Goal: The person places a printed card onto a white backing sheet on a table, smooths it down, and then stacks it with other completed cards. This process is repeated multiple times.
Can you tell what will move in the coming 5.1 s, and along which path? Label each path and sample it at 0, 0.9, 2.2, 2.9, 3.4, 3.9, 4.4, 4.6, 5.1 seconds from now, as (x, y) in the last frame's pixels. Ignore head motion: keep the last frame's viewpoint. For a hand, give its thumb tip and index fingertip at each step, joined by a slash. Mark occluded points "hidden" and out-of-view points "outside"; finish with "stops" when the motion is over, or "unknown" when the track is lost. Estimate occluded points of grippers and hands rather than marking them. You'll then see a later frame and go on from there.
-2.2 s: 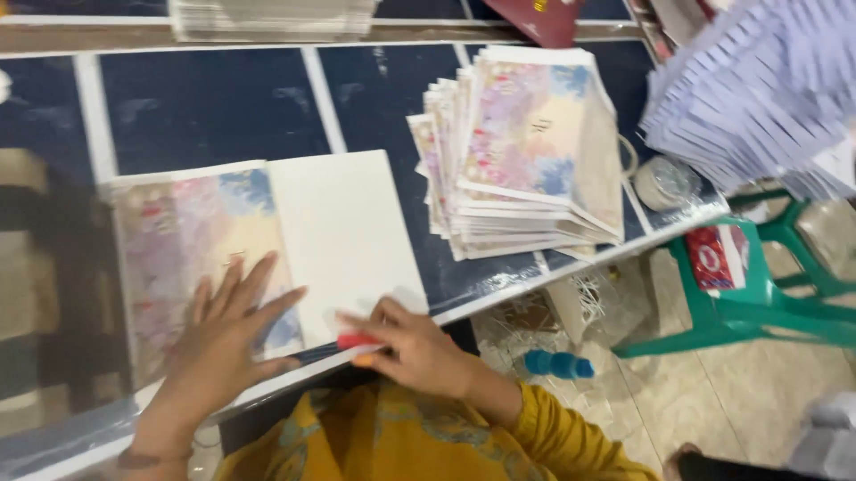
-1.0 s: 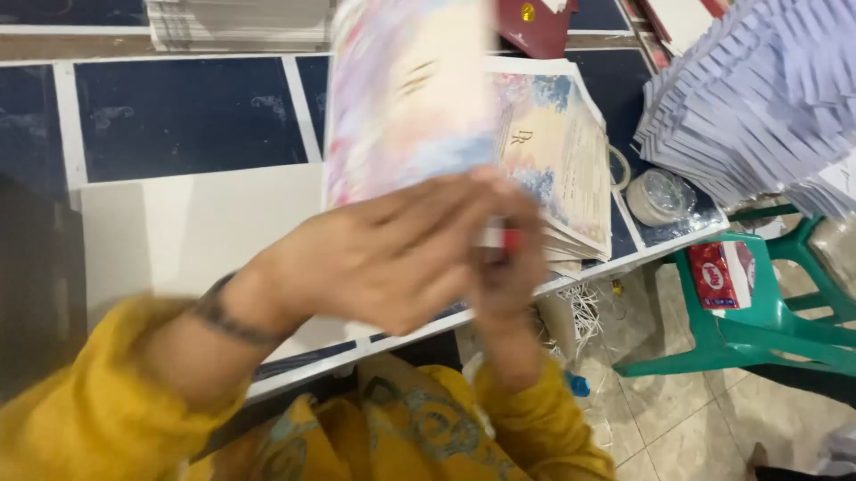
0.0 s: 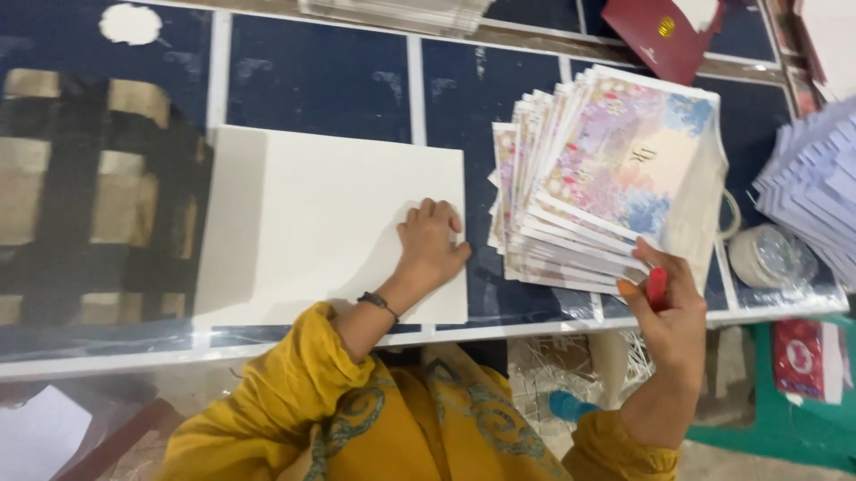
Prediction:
red stick-shaped creasing tool: (657, 287) (362, 249) (379, 192) (401, 299) (683, 311) (676, 250) (647, 279) (593, 260) (327, 230)
floral printed card: (334, 227) (292, 220) (296, 224) (279, 215) (611, 127) (629, 153) stops
floral printed card: hidden (351, 238) (351, 238) (351, 238) (351, 238) (351, 238) (351, 238) (314, 236) (212, 234)
left hand: (461, 246)/(455, 234) (285, 230)/(292, 200) (316, 236)/(316, 193) (316, 302)/(309, 288) (634, 322)/(660, 315) (476, 251)/(455, 237) (462, 257)/(454, 239) (447, 257)/(447, 221) (248, 215)/(249, 188)
right hand: (625, 281)/(642, 246) (312, 252)/(314, 213) (349, 186)/(350, 174) (365, 322)/(380, 267) (685, 263)/(694, 244) (663, 268)/(673, 219) (623, 280)/(640, 244) (561, 263)/(575, 228) (301, 246)/(308, 197)

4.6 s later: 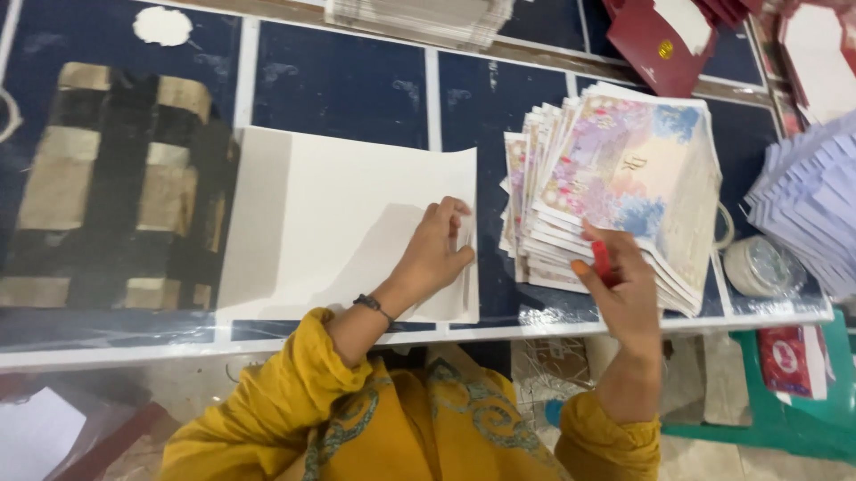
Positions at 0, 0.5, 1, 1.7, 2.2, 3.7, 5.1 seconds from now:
red stick-shaped creasing tool: (602, 261) (349, 227) (381, 243) (424, 232) (408, 293) (523, 282) (577, 268)
floral printed card: (350, 227) (270, 221) (287, 213) (293, 221) (301, 222) (487, 160) (630, 165)
left hand: (463, 255)/(463, 221) (277, 208)/(276, 184) (332, 210)/(325, 184) (365, 260)/(344, 188) (339, 225)/(344, 188) (544, 264)/(522, 266) (435, 247)/(448, 215)
right hand: (571, 264)/(584, 230) (324, 241)/(331, 195) (325, 242)/(330, 206) (433, 243)/(424, 214) (387, 289)/(363, 274) (470, 271)/(505, 266) (545, 266)/(554, 234)

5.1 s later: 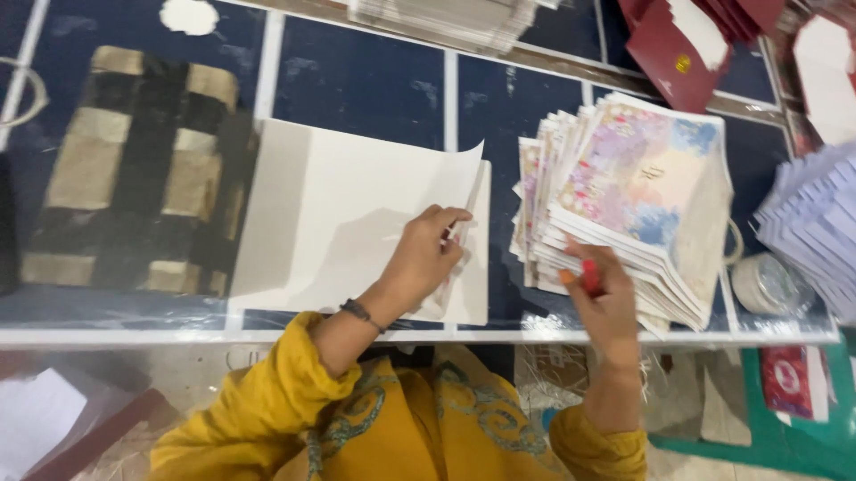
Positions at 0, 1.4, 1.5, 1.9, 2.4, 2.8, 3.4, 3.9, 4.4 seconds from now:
red stick-shaped creasing tool: (590, 277) (384, 227) (410, 224) (411, 270) (422, 164) (415, 343) (470, 277) (695, 285) (540, 331)
floral printed card: (358, 220) (292, 215) (298, 209) (297, 217) (311, 214) (310, 215) (459, 160) (693, 157) (655, 185)
left hand: (449, 248)/(464, 218) (382, 256)/(354, 188) (376, 259)/(358, 188) (360, 233)/(355, 187) (348, 226)/(350, 189) (366, 281)/(369, 217) (473, 265)/(451, 270) (649, 278)/(669, 276) (479, 174)/(474, 149)
right hand: (557, 272)/(568, 242) (382, 236)/(373, 203) (401, 235)/(397, 203) (410, 278)/(388, 253) (402, 157)/(386, 135) (404, 334)/(392, 311) (419, 289)/(473, 223) (693, 272)/(700, 242) (489, 343)/(526, 279)

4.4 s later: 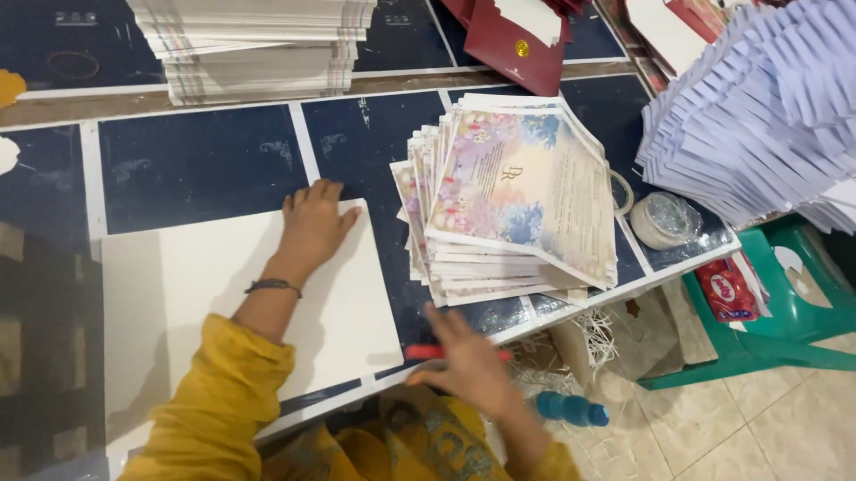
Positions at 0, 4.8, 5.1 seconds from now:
left hand: (359, 214)/(347, 190) (297, 354)/(286, 328) (333, 353)/(331, 338)

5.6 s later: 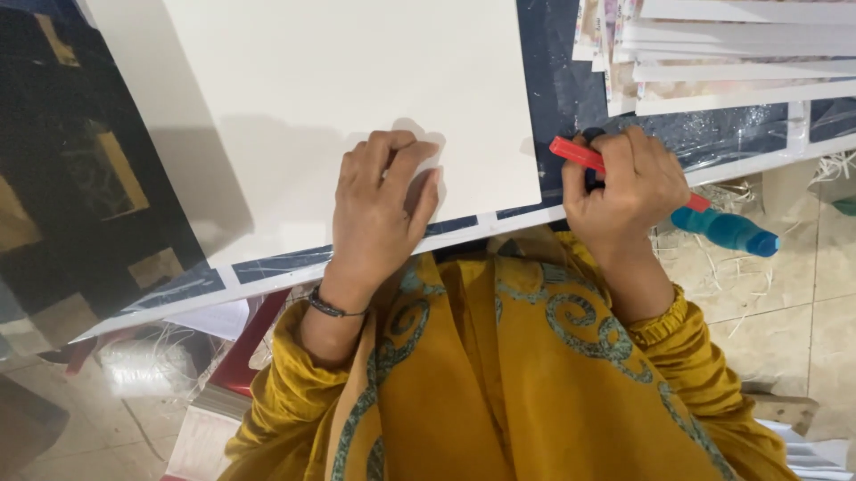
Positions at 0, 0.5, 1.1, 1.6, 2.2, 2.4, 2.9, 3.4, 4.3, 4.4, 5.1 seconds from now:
red stick-shaped creasing tool: (627, 174) (627, 174) (602, 172) (549, 136) (619, 150) (618, 153) (613, 152) (612, 150) (620, 140) (608, 128) (324, 145)
floral printed card: (328, 94) (328, 94) (328, 94) (328, 94) (328, 94) (328, 94) (328, 94) (328, 94) (350, 90) (348, 81) (260, 119)
left hand: (434, 169)/(433, 151) (432, 169)/(433, 149) (438, 172)/(437, 153) (472, 219)/(454, 169) (510, 107)/(497, 85) (508, 109)/(496, 76) (520, 111)/(507, 61) (525, 103)/(505, 48) (525, 100)/(525, 78) (487, 91)/(509, 59) (223, 177)/(195, 121)
right hand: (580, 137)/(592, 157) (581, 137)/(594, 158) (562, 160)/(580, 136) (524, 159)/(537, 116) (590, 126)/(573, 96) (587, 127)/(569, 97) (589, 128)/(568, 99) (587, 128)/(566, 97) (592, 107)/(574, 93) (571, 108)/(555, 85) (267, 159)/(238, 105)

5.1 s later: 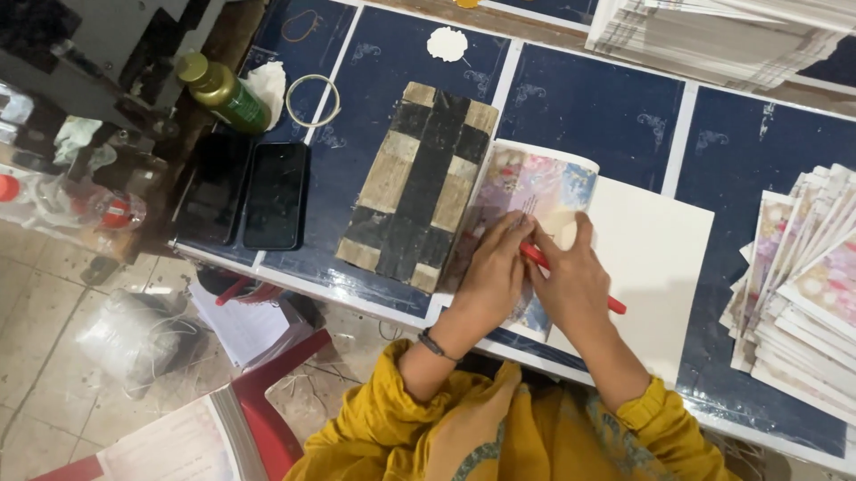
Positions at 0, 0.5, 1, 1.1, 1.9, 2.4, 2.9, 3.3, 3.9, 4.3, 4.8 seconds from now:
red stick-shaped creasing tool: (570, 277) (594, 288) (614, 307) (628, 257) (591, 323) (634, 339) outside outside outside outside outside
floral printed card: (524, 240) (519, 236) (515, 237) (513, 236) (519, 238) (558, 223) outside outside outside stops
left hand: (517, 259)/(532, 228) (550, 241)/(545, 216) (540, 264)/(562, 220) (540, 264)/(557, 220) (557, 308)/(572, 240) (593, 309)/(582, 307) outside (771, 316)/(785, 328) (677, 308)/(694, 292) (683, 314)/(694, 292) (694, 328)/(701, 295)
right hand: (526, 263)/(533, 230) (544, 267)/(544, 228) (586, 296)/(563, 275) (600, 245)/(581, 227) (573, 340)/(579, 309) (591, 360)/(618, 313) outside outside outside outside outside

